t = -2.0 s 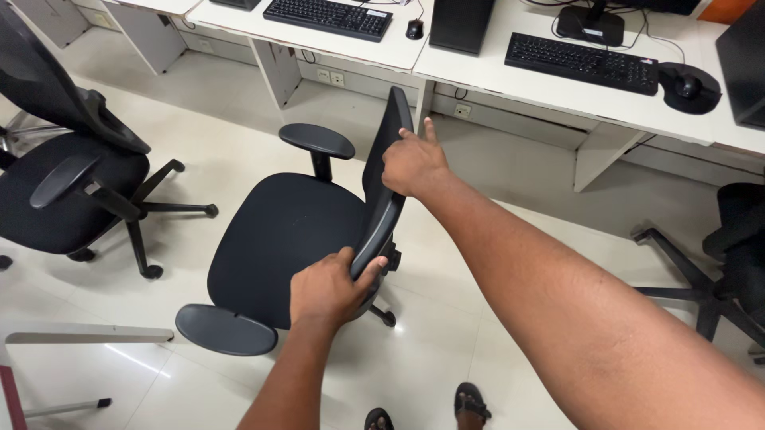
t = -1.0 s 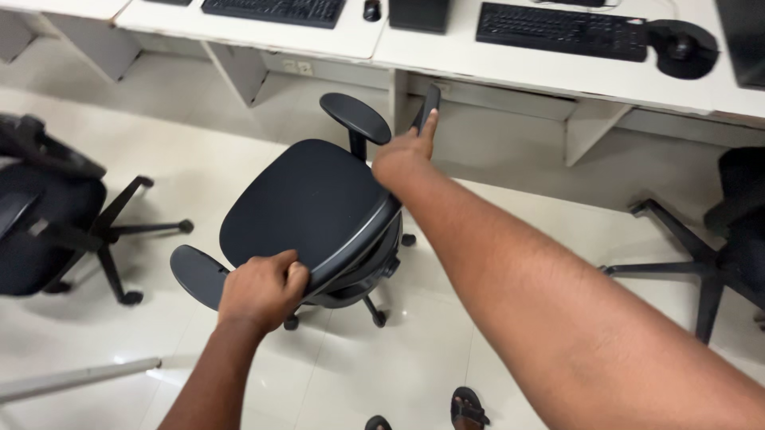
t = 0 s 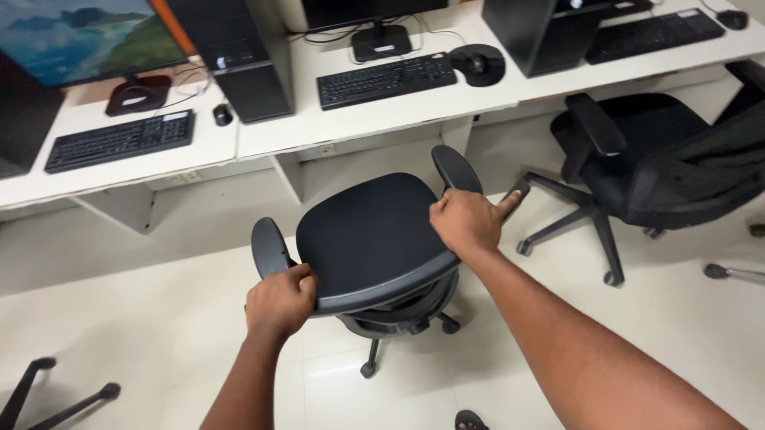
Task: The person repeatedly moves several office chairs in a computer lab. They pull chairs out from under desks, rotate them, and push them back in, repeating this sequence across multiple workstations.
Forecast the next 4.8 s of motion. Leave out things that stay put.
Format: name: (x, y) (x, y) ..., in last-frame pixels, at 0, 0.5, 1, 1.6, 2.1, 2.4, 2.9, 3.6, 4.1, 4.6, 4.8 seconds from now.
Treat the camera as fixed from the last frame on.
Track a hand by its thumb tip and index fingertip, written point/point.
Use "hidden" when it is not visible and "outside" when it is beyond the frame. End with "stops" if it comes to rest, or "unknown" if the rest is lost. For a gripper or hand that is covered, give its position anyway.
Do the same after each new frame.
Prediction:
black office chair with black base: (380, 251) (469, 231) (453, 202) (499, 175) (461, 185) (460, 181) (454, 181) (550, 174) (577, 169) (632, 155) (640, 152)
left hand: (303, 282)/(313, 281) (321, 272)/(333, 275) (335, 267)/(344, 270) (336, 232)/(346, 240) (336, 247)/(347, 251) (319, 227)/(329, 235) (324, 234)/(336, 242) (477, 214)/(459, 212) (501, 228)/(474, 214) (492, 217)/(467, 205) (492, 222)/(467, 213)
right hand: (439, 205)/(443, 211) (463, 190)/(465, 202) (459, 176)/(462, 188) (482, 170)/(483, 183) (470, 171)/(471, 184) (463, 167)/(463, 182) (466, 173)/(468, 186) (537, 177)/(544, 197) (557, 174)/(562, 200) (555, 167)/(559, 188) (551, 175)/(555, 200)

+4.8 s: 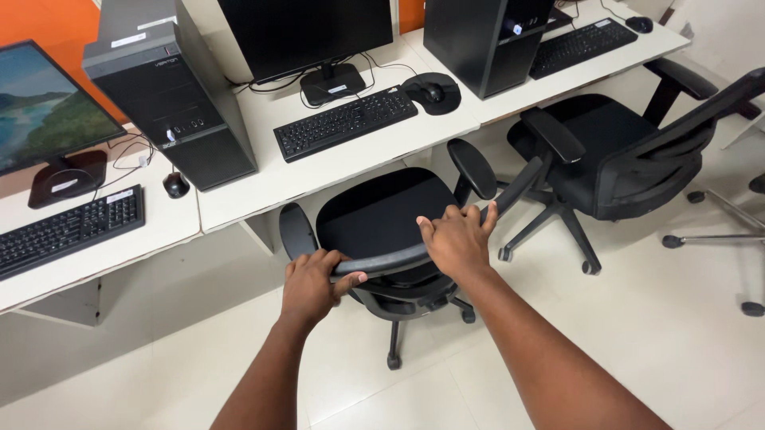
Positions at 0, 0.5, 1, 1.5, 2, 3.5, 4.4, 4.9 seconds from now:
black office chair with black base: (394, 239) (391, 246) (342, 290) stops
black office chair with black base: outside outside outside outside outside outside outside (130, 420)
left hand: (368, 279)/(348, 270) (380, 270)/(377, 240) (198, 299)/(202, 296) outside outside outside (197, 385)/(166, 352) (185, 410)/(157, 362)
right hand: (422, 220)/(436, 241) (458, 200)/(465, 209) (319, 211)/(328, 214) (125, 257)/(141, 255) (64, 271)/(79, 269) (166, 304)/(176, 300) (143, 324)/(148, 313) (169, 320)/(182, 298)

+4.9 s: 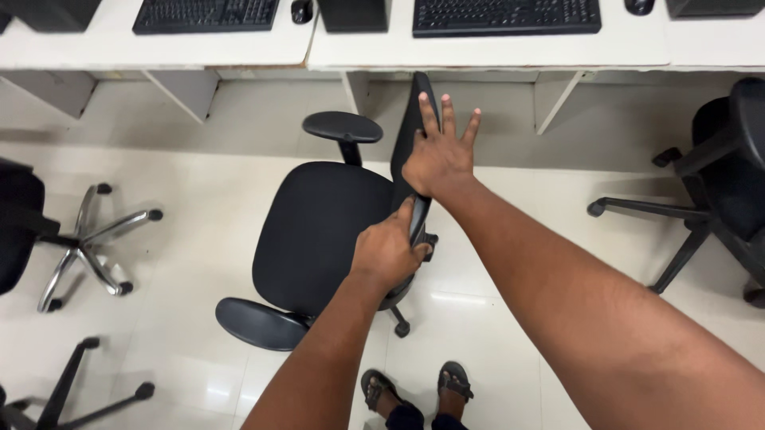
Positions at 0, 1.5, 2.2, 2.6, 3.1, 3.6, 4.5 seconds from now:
black office chair with black base: (341, 233) (430, 204) (439, 198) (452, 200) (446, 200) (440, 185) (445, 173)
left hand: (426, 251)/(406, 195) (365, 180)/(364, 189) (369, 174)/(365, 185) (376, 161)/(373, 168) (377, 184)/(370, 191) (383, 164)/(377, 183) (390, 158)/(386, 174)
right hand: (417, 158)/(424, 140) (524, 183)/(513, 190) (528, 183)/(516, 197) (528, 199)/(514, 205) (524, 199)/(511, 210) (542, 165)/(525, 176) (549, 162)/(531, 170)

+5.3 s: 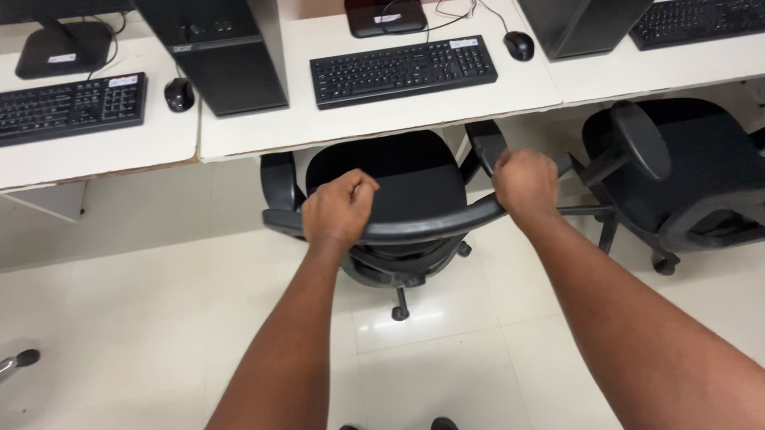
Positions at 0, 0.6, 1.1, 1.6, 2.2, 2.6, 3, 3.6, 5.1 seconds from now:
black office chair with black base: (397, 209) (395, 199) (582, 183) stops
black office chair with chrome base: (14, 363) (14, 363) (14, 363) (14, 363) (14, 363) (14, 363) (14, 363) (14, 363) outside
left hand: (363, 184)/(373, 186) (358, 211)/(381, 203) (315, 214)/(328, 209) (295, 246)/(306, 235) (183, 314)/(196, 298) (128, 324)/(144, 304) (46, 333)/(71, 319) (10, 272)/(20, 262) (135, 270)/(85, 262)
right hand: (504, 161)/(502, 168) (440, 149)/(438, 152) (406, 125)/(400, 132) (393, 107)/(386, 119) (351, 109)/(343, 119) (287, 123)/(281, 130) (203, 133)/(205, 140) (158, 163)/(158, 168) (290, 178)/(286, 180)

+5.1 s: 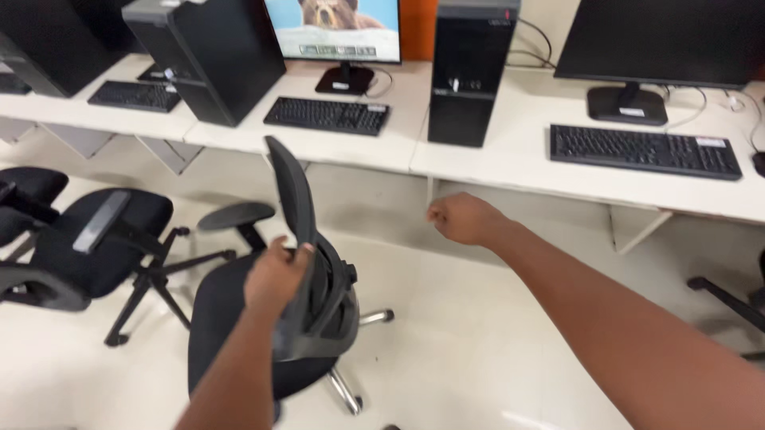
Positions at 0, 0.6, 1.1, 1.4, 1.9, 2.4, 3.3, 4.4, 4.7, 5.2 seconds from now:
black office chair with chrome base: (273, 305) (209, 335) (207, 362) (260, 385) (350, 358) (409, 336) (467, 331) (545, 274) (562, 272) (579, 271)
left hand: (308, 249)/(277, 232) (297, 270)/(276, 270) (330, 280)/(311, 287) (389, 317)/(387, 327) (479, 326)/(470, 342) (519, 332)/(508, 341) (405, 273)/(405, 280) (468, 243)/(454, 247) (502, 257)/(486, 260) (527, 265)/(510, 267)
right hand: (440, 220)/(434, 221) (443, 259)/(430, 253) (378, 270)/(364, 260) (378, 274)/(377, 278) (471, 301)/(473, 306) (517, 298)/(524, 301) (555, 280)/(555, 285) (647, 244)/(634, 248) (682, 247)/(679, 247) (691, 246)/(691, 244)

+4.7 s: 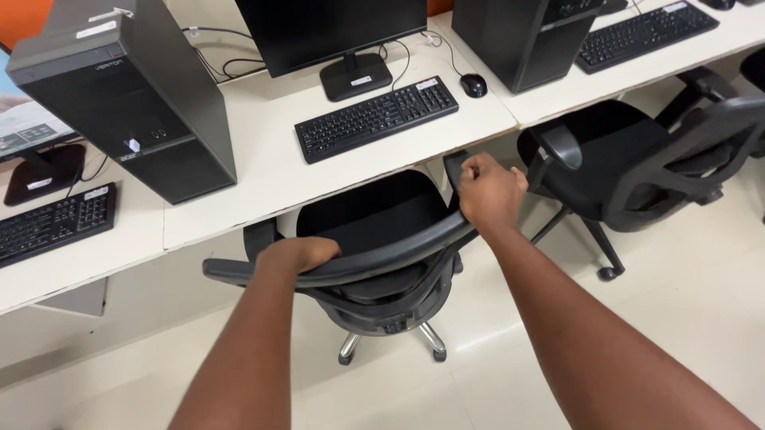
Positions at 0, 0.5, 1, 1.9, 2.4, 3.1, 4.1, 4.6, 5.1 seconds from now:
black office chair with chrome base: (373, 253) (390, 243) (379, 247) (385, 238) (385, 234) (395, 225) (438, 210) hidden hidden
left hand: (335, 255)/(329, 262) (361, 250)/(354, 256) (345, 244)/(343, 251) (356, 208)/(359, 222) (354, 202)/(355, 219) (384, 188)/(376, 173) (55, 292)/(73, 294) outside outside
right hand: (467, 169)/(467, 170) (476, 163)/(476, 161) (466, 166)/(464, 166) (488, 167)/(483, 166) (494, 147)/(492, 147) (456, 167)/(459, 162) (198, 195)/(198, 194) (96, 187)/(105, 186) outside

